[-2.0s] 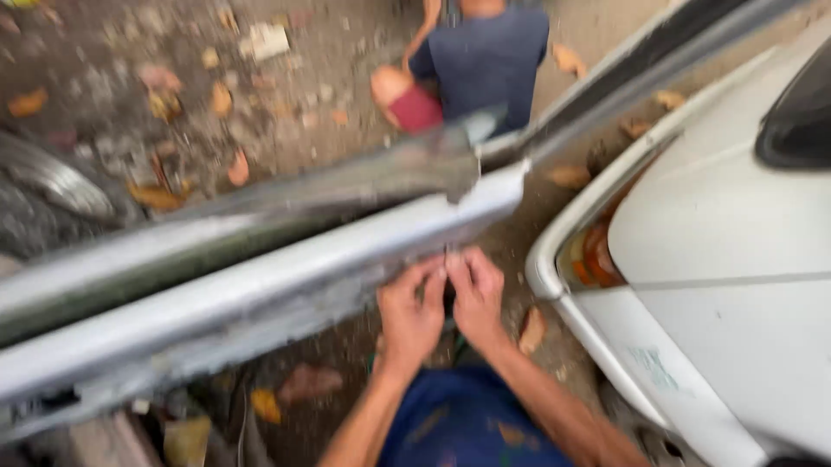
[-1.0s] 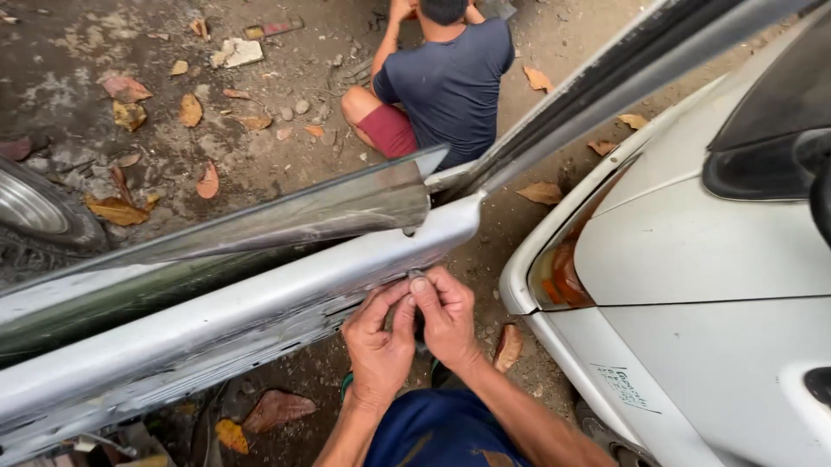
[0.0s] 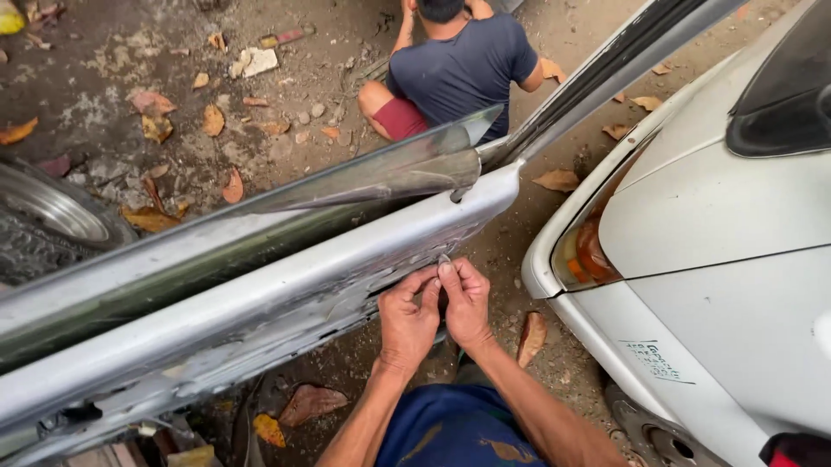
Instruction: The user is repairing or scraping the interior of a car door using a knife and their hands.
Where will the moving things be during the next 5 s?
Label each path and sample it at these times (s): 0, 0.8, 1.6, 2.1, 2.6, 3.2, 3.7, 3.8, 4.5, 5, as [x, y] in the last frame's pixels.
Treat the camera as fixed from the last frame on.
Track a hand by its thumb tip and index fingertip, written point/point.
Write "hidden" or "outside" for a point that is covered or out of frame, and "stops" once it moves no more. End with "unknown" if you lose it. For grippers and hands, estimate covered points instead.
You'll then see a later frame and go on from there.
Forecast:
knife with black handle: hidden [474, 356] [492, 359] [532, 281] [526, 268] [545, 270] [595, 261] [594, 245] [569, 244] [524, 290]
left hand: [438, 281]/[445, 270] [413, 296]/[409, 290] [383, 340]/[389, 336] outside outside [409, 432]/[396, 419] [397, 281]/[392, 265] [399, 279]/[394, 265] [376, 283]/[378, 263] [351, 334]/[351, 359]
right hand: [441, 265]/[435, 285] [409, 305]/[416, 311] [441, 362]/[430, 356] [476, 259]/[472, 256] [469, 248]/[467, 255] [474, 254]/[475, 256] [503, 246]/[501, 238] [501, 244]/[505, 240] [474, 259]/[485, 256] [462, 275]/[463, 278]

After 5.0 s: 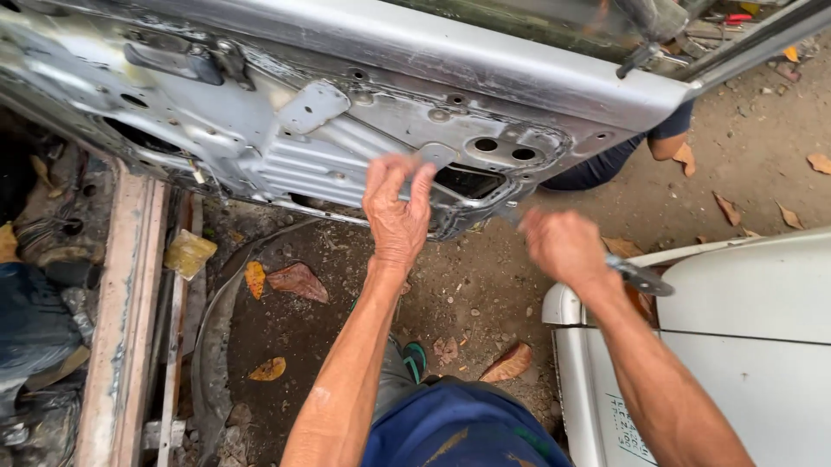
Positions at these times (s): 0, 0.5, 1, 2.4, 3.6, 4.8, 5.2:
knife with black handle: [595, 256] [538, 329] [541, 276] outside outside [54, 65] [79, 175]
left hand: [437, 172]/[420, 194] [436, 118]/[367, 69] [422, 232]/[429, 239] outside outside outside outside
right hand: [547, 209]/[543, 215] [522, 309]/[511, 304] [524, 252]/[508, 257] outside outside [18, 69]/[35, 57] [55, 151]/[51, 119]

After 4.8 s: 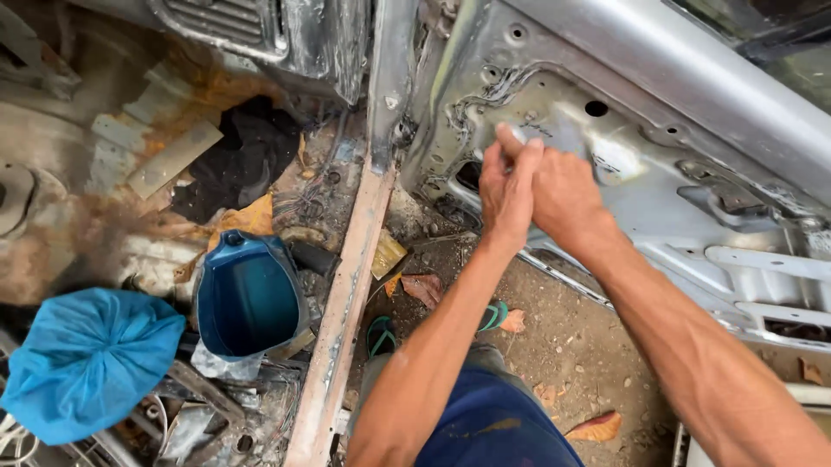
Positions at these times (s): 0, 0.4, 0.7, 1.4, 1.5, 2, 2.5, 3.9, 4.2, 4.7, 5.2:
knife with black handle: [545, 175] [530, 277] [598, 194] [563, 217] [567, 254] [602, 347] [616, 367] [591, 387] [594, 391] [569, 361] [418, 299]
left hand: [542, 135]/[514, 135] [462, 132]/[438, 103] [487, 192]/[495, 146] [507, 215]/[516, 201] [518, 210]/[519, 202] [538, 199]/[537, 204] [621, 230]/[611, 240] [752, 205]/[745, 200] [752, 198]/[743, 191] [442, 260]/[431, 296] [373, 320]/[374, 318]
right hand: [517, 172]/[513, 154] [517, 250]/[504, 210] [591, 191]/[578, 144] [567, 217]/[548, 169] [562, 228]/[559, 182] [590, 340]/[576, 333] [612, 354]/[594, 341] [596, 366]/[585, 365] [598, 373]/[586, 372] [564, 345]/[557, 327] [410, 310]/[399, 293]

